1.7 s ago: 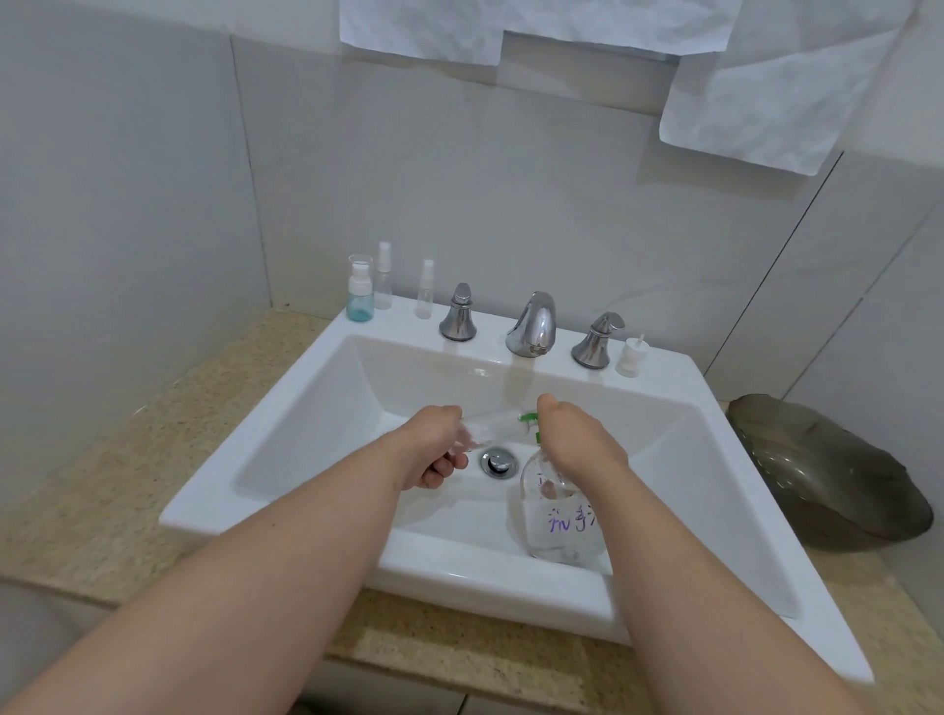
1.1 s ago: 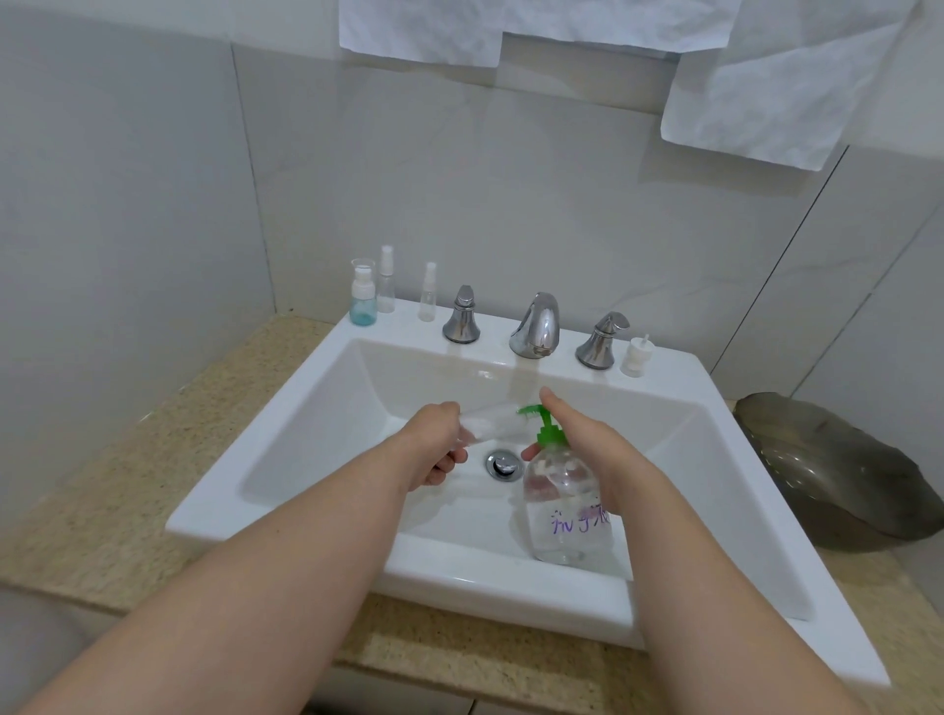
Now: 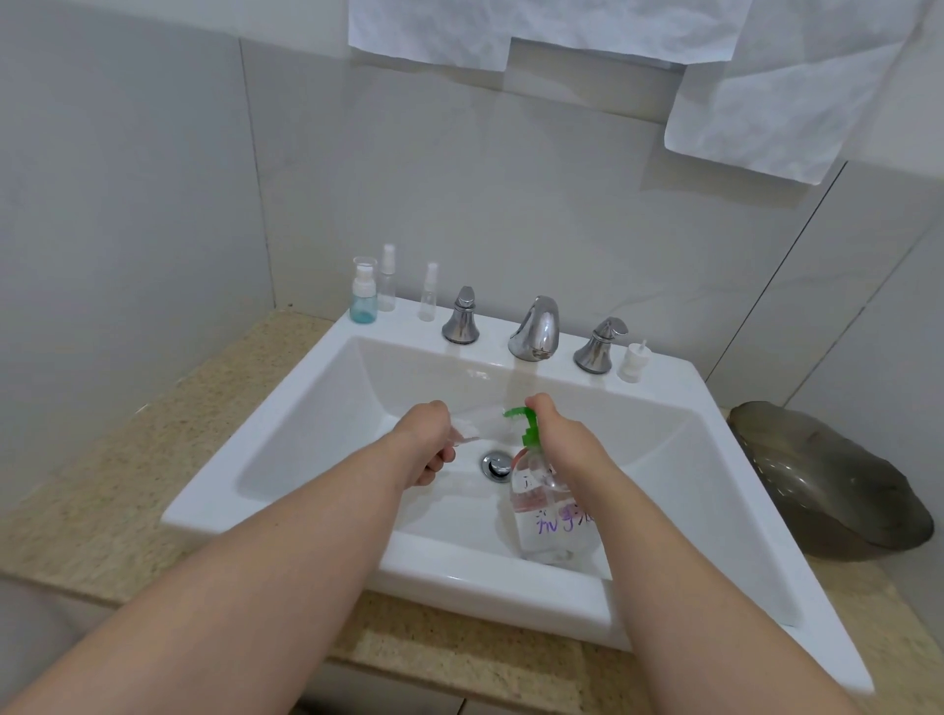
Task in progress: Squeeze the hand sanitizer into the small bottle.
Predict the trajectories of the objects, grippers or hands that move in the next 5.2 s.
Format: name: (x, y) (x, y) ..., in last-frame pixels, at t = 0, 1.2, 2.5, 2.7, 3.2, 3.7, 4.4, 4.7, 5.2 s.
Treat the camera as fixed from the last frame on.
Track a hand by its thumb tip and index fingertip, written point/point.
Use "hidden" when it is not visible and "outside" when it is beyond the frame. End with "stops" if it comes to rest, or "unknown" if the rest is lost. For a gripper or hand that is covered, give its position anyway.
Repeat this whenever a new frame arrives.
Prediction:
right hand: (536, 399)/(523, 443) (541, 396)/(524, 449) (546, 397)/(533, 449) (543, 387)/(529, 445) (547, 402)/(539, 447) (547, 396)/(533, 442) (546, 402)/(537, 444) (552, 408)/(545, 440) (546, 391)/(534, 447)

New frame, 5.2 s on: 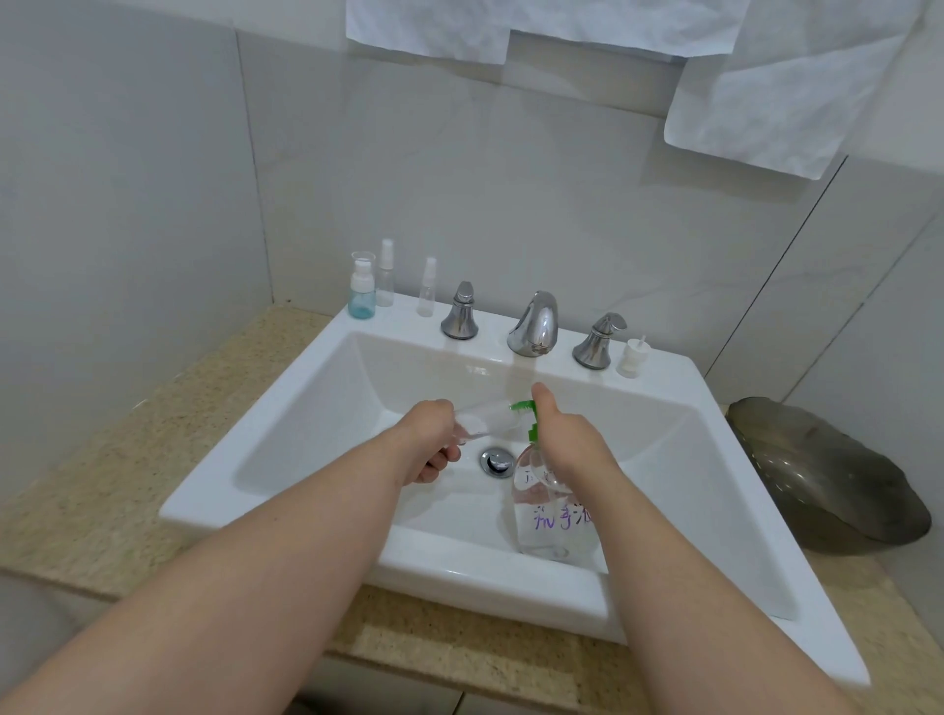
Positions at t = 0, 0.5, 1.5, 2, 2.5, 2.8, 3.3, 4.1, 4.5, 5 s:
left hand: (447, 427)/(458, 435) (447, 428)/(457, 436) (449, 427)/(459, 435) (446, 427)/(458, 436) (447, 428)/(458, 435) (449, 426)/(459, 436) (453, 410)/(471, 426) (458, 431)/(476, 434) stops
right hand: (545, 386)/(533, 443) (549, 399)/(537, 444) (549, 397)/(537, 441) (550, 402)/(540, 443) (551, 402)/(539, 443) (545, 389)/(535, 445) (560, 399)/(556, 447) stops

